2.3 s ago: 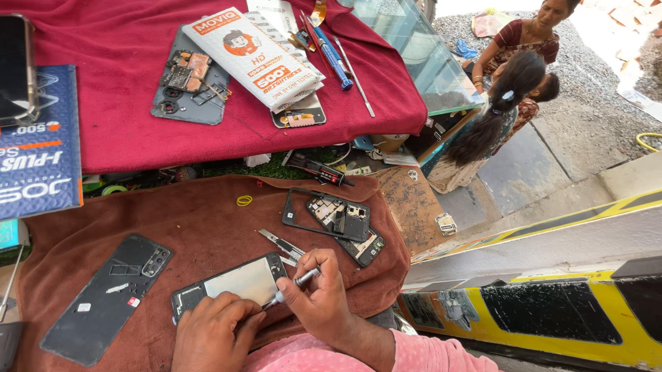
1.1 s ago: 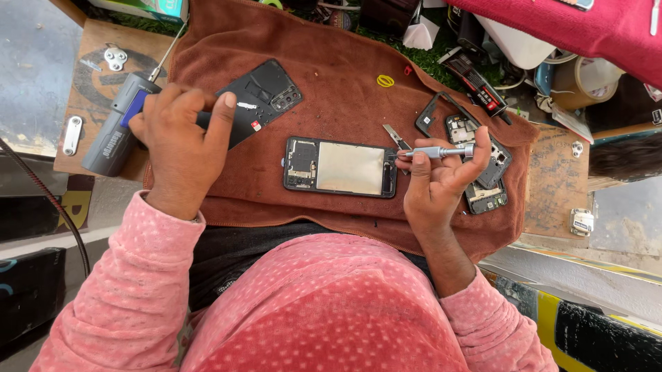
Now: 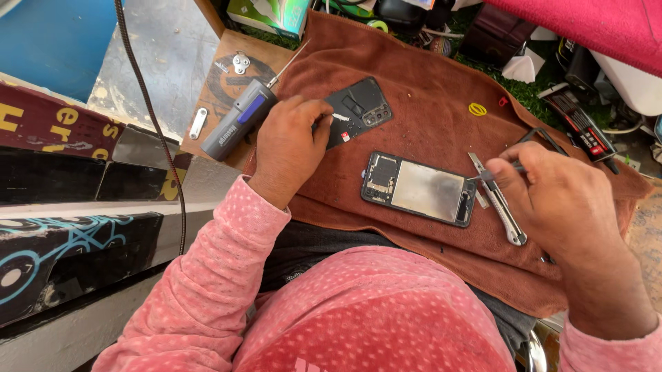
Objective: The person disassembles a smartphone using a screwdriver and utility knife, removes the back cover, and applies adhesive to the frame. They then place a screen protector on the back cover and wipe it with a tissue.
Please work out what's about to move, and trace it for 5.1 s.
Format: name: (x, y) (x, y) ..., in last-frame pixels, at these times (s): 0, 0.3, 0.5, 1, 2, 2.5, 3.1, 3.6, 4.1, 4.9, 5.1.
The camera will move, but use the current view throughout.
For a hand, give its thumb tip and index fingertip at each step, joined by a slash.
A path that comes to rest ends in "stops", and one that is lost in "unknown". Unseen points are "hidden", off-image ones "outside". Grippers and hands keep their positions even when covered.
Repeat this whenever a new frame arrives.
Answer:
silver precision screwdriver: (499, 170) (497, 174) (512, 173) (520, 174) (432, 177) (429, 179) (407, 181) (403, 176) (400, 177) (487, 162) (490, 167)
opened phone with silver battery bay: (418, 189) (418, 189) (418, 189) (418, 189) (418, 189) (418, 189) (401, 186) (394, 186) (393, 187) (418, 187) (418, 187)
small silver metal bracket: (340, 117) (342, 120) (346, 121) (364, 141) (399, 181) (397, 182) (392, 191) hidden hidden hidden hidden
left hand: (328, 118)/(327, 114) (330, 118)/(332, 111) (336, 118)/(338, 114) (351, 138)/(346, 137) (384, 179)/(385, 156) (389, 186)/(379, 159) (368, 168)/(371, 147) (372, 170)/(369, 146) (372, 170)/(369, 148) (333, 123)/(332, 123) (334, 119)/(334, 110)
right hand: (496, 163)/(505, 160) (502, 170)/(510, 139) (494, 174)/(520, 151) (505, 175)/(529, 152) (411, 176)/(407, 178) (407, 181)/(403, 179) (394, 188)/(398, 183) (394, 186)/(402, 182) (395, 186)/(406, 185) (534, 142)/(496, 148) (531, 150)/(496, 151)

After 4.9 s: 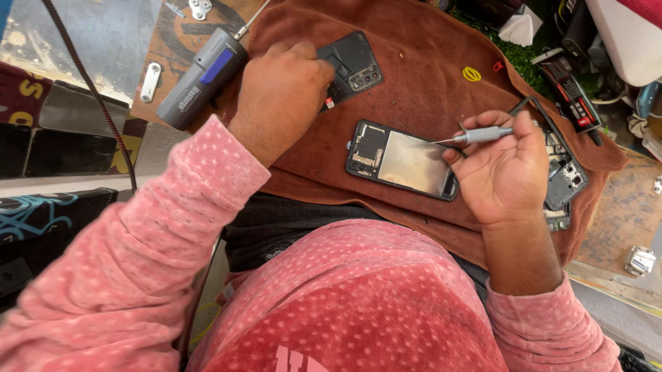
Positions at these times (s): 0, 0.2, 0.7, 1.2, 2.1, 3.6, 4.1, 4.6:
silver precision screwdriver: (478, 135) (481, 140) (463, 144) (459, 151) (423, 150) (454, 137) stops
left hand: (317, 83)/(316, 83) (318, 79)/(319, 68) (332, 86)/(318, 78) (394, 164)/(393, 155) (373, 160)/(389, 147) (382, 161)/(382, 158) (379, 163)/(383, 149) (376, 159)/(381, 144)
right hand: (528, 115)/(489, 120) (524, 124)/(489, 124) (470, 143)/(468, 130) (442, 156)/(498, 134) (409, 159)/(436, 140) (444, 138)/(486, 120) stops

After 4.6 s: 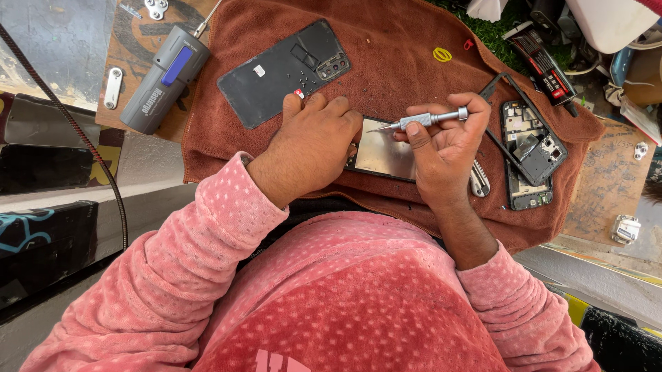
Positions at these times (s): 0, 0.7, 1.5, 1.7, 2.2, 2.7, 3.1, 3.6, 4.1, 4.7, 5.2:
silver precision screwdriver: (421, 120) (421, 124) (358, 142) (367, 142) (358, 133) (349, 135) (393, 148) (436, 160) (458, 187) (466, 190) (464, 190)
opened phone with silver battery bay: (380, 150) (380, 149) (370, 144) (365, 138) (369, 151) (369, 151) (369, 151) (369, 151) (371, 144) (374, 145) (375, 140)
left hand: (347, 149)/(350, 133) (346, 164)/(344, 162) (334, 176)/(347, 156) (336, 174)/(343, 158) (286, 82)/(283, 80) (287, 80)/(282, 67) (291, 84)/(275, 70) (373, 165)/(385, 116) (410, 179)/(442, 147) (421, 188)/(469, 158) (422, 186)/(465, 155)
right hand: (412, 124)/(450, 98) (411, 127)/(450, 101) (370, 160)/(367, 146) (349, 146)/(373, 135) (358, 145)/(355, 124) (348, 137)/(341, 117) (345, 139)/(346, 114) (453, 155)/(465, 154) (462, 189)/(481, 187) (467, 199)/(484, 197) (479, 202)/(481, 200)

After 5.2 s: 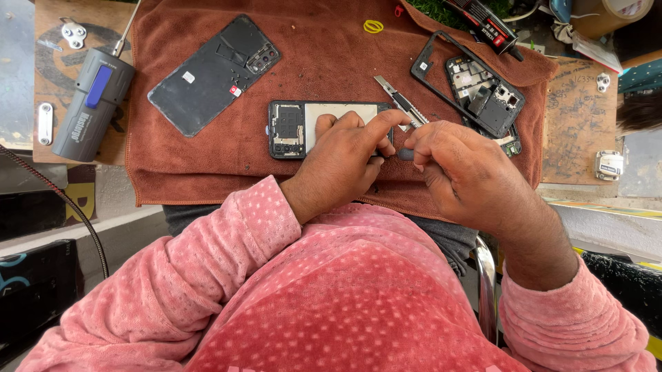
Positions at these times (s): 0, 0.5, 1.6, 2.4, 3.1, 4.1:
silver precision screwdriver: (407, 154) hidden (415, 154) (413, 149) (428, 120) (408, 119)
opened phone with silver battery bay: (326, 126) (325, 126) (336, 136) (333, 131) stops
left hand: (377, 161)/(406, 119) (380, 160)/(403, 114) (231, 85)/(228, 86) (376, 148)/(377, 146) (375, 136)/(373, 128) (342, 102)/(330, 103)
right hand: (427, 163)/(424, 160) (398, 152)/(414, 145) (407, 160)/(419, 143) (398, 154)/(416, 139) (421, 128)/(442, 106) (396, 127)/(405, 100)

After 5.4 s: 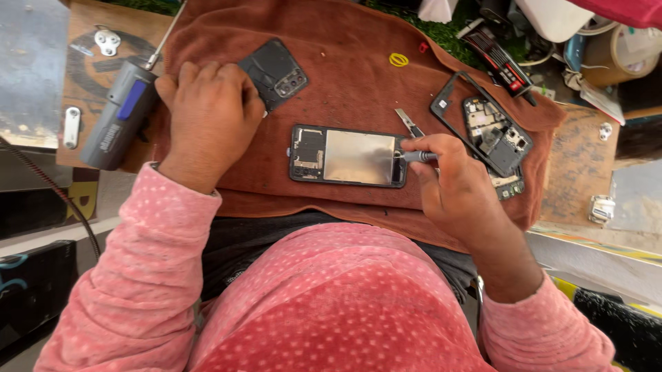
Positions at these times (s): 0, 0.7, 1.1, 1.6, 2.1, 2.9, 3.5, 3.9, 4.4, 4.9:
silver precision screwdriver: (417, 156) (421, 145) (412, 153) (408, 154) (410, 155) hidden hidden (416, 150) (387, 132) (347, 135)
left hand: (251, 94)/(242, 96) (300, 128)/(283, 131) (339, 173)/(327, 163) (367, 194)/(360, 184) (366, 193)/(358, 183) (366, 194)/(358, 185) (349, 164)/(337, 157) (345, 154)/(333, 148) (337, 148)/(331, 141) (316, 156)/(307, 150)
right hand: (414, 164)/(421, 141) (408, 150)/(431, 133) (423, 163)/(413, 147) (414, 163)/(414, 147) (425, 166)/(414, 131) (412, 154)/(421, 138) (411, 157)/(410, 122) (415, 159)/(411, 130) (386, 121)/(391, 111) (347, 141)/(338, 118)

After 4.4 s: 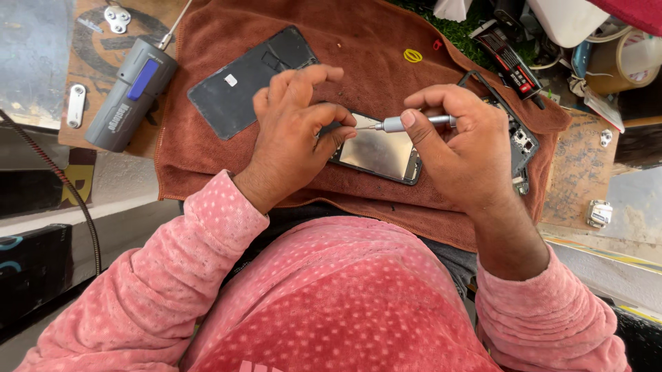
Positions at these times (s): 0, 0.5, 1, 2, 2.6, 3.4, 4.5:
silver precision screwdriver: (405, 124) (365, 123) (350, 142) (342, 150) (360, 133) (363, 131) (327, 159)
opened phone with silver battery bay: (370, 150) (370, 150) (346, 139) (340, 138) (336, 140) (293, 146) (293, 146)
left hand: (351, 138)/(346, 130) (329, 144)/(321, 138) (328, 165)/(323, 158) (334, 162)/(324, 154) (333, 157)/(321, 148) (297, 109)/(301, 107) (271, 90)/(269, 89)
right hand: (405, 113)/(410, 103) (365, 130)/(357, 106) (348, 153)/(345, 131) (350, 161)/(339, 141) (350, 142)/(362, 104) (347, 144)/(372, 97) (336, 164)/(306, 124)

